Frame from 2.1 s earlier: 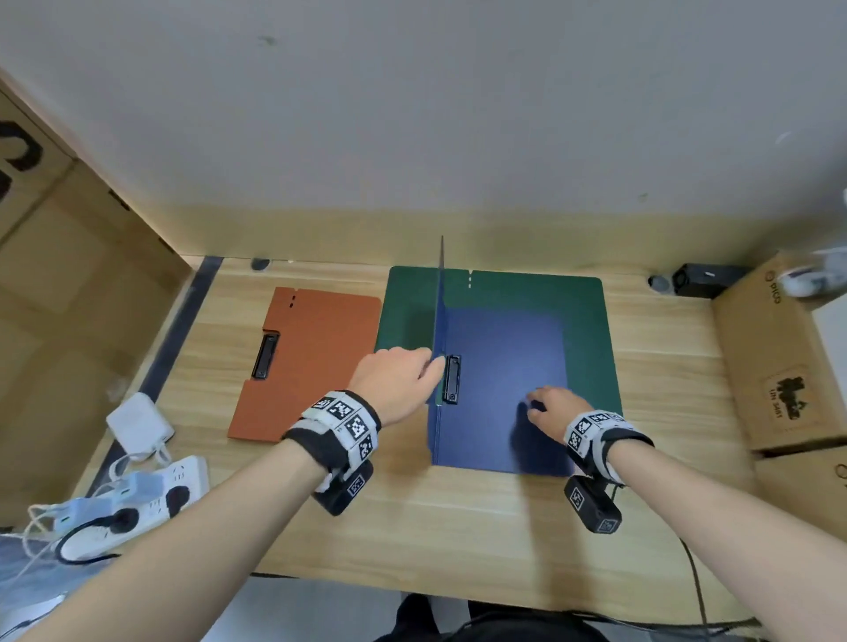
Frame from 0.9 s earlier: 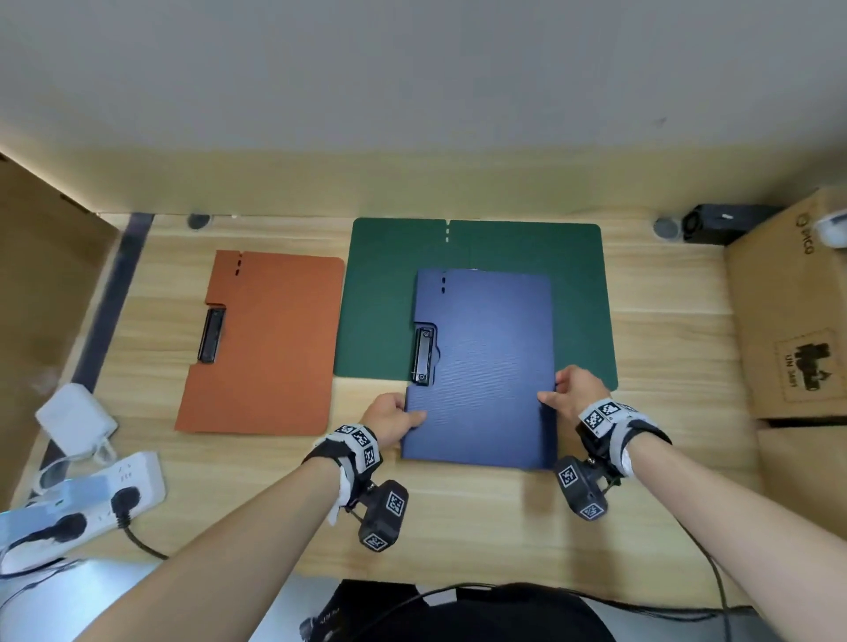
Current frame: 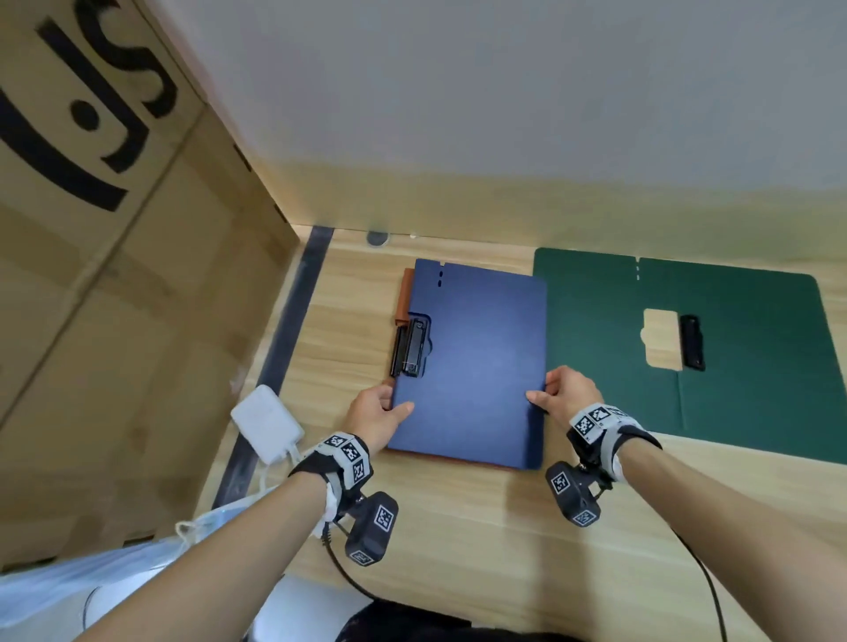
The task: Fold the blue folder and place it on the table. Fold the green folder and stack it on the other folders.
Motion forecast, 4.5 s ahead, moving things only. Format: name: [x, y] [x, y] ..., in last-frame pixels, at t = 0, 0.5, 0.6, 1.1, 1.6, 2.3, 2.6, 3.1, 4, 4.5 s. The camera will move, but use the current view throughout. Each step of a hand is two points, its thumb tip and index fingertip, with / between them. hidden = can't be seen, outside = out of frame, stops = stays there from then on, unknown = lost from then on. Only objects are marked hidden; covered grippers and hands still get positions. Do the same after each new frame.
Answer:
green clipboard folder: [682, 348] [682, 348] [682, 348] [682, 348] [695, 352] [810, 400] [823, 399] [782, 399] [799, 411] [749, 409]
left hand: [415, 405]/[404, 397] [396, 403]/[385, 382] [395, 400]/[384, 383] [387, 398]/[379, 386] [481, 387]/[486, 366] [598, 417]/[567, 396] [592, 399]/[568, 393] [574, 363]/[567, 363] [638, 406]/[622, 392] [635, 429]/[586, 425]
right hand: [527, 393]/[544, 387] [516, 396]/[533, 397] [514, 396]/[532, 394] [518, 392]/[532, 382] [667, 422]/[671, 380] [727, 473]/[718, 425] [728, 474]/[719, 425] [641, 464]/[626, 420] [786, 436]/[777, 412] [761, 468]/[766, 423]

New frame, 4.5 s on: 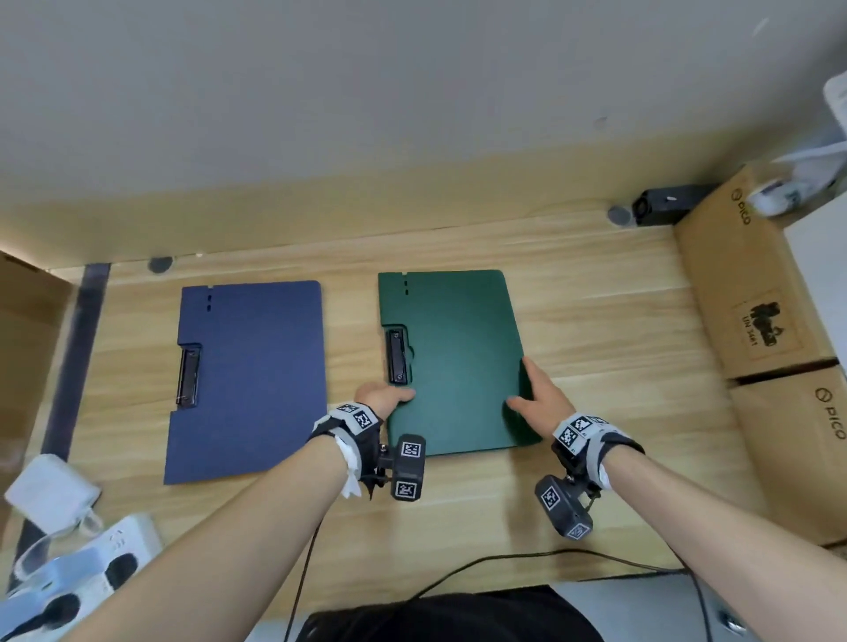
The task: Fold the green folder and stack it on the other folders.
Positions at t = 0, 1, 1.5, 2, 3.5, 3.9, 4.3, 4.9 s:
blue clipboard folder: [249, 379] [249, 379] hidden hidden [352, 285] [325, 288] [341, 290] [347, 295]
green clipboard folder: [454, 361] [244, 370] [244, 379] [249, 374] [368, 335] [351, 347] stops
orange clipboard folder: hidden hidden hidden hidden [349, 268] [324, 270] [339, 274] [346, 279]
left hand: [421, 393]/[399, 398] [193, 406]/[176, 399] [205, 384]/[173, 379] [207, 352]/[194, 377] [318, 361]/[298, 318] [286, 309]/[230, 251] [222, 252]/[259, 254] [244, 256]/[268, 246]
right hand: [511, 400]/[518, 359] [311, 390]/[333, 369] [306, 384]/[337, 364] [305, 373]/[340, 364] [414, 323]/[434, 296] [432, 238]/[434, 239] [439, 245]/[440, 237] [449, 238]/[430, 233]

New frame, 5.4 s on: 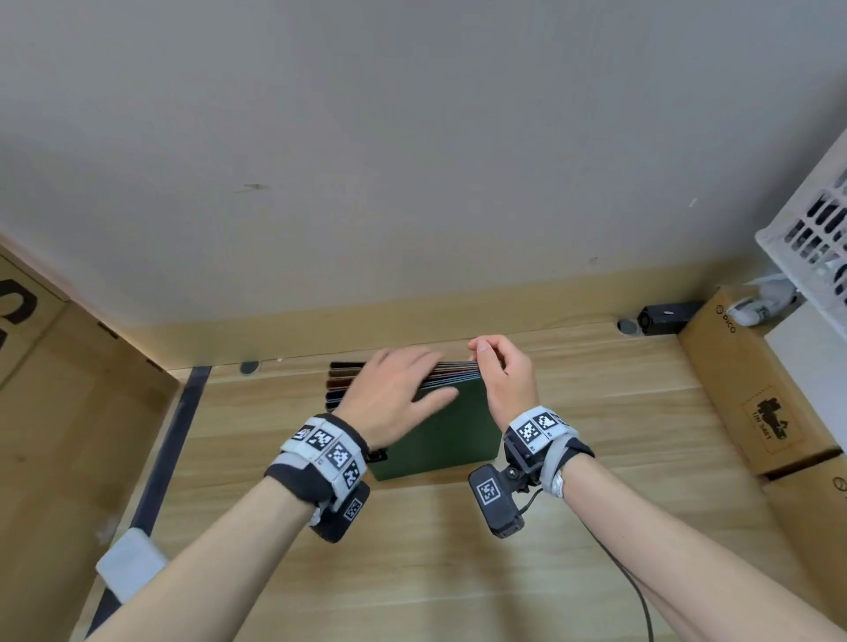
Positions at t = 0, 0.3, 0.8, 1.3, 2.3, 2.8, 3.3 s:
blue clipboard folder: hidden hidden hidden [416, 374] [382, 330] hidden hidden
green clipboard folder: [430, 430] [442, 429] [444, 425] [432, 418] [386, 396] [252, 420] [237, 429]
orange clipboard folder: [344, 381] [343, 385] [340, 385] [412, 367] [376, 326] hidden hidden
left hand: [450, 384]/[440, 354] [452, 384]/[439, 379] [450, 383]/[435, 378] [375, 406]/[352, 360] [332, 424]/[329, 389] [197, 408]/[202, 399] [191, 411]/[196, 405]
right hand: [485, 345]/[470, 349] [475, 356]/[473, 369] [473, 402]/[471, 381] [472, 401]/[474, 376] [430, 394]/[441, 376] [283, 406]/[311, 395] [274, 411]/[293, 415]

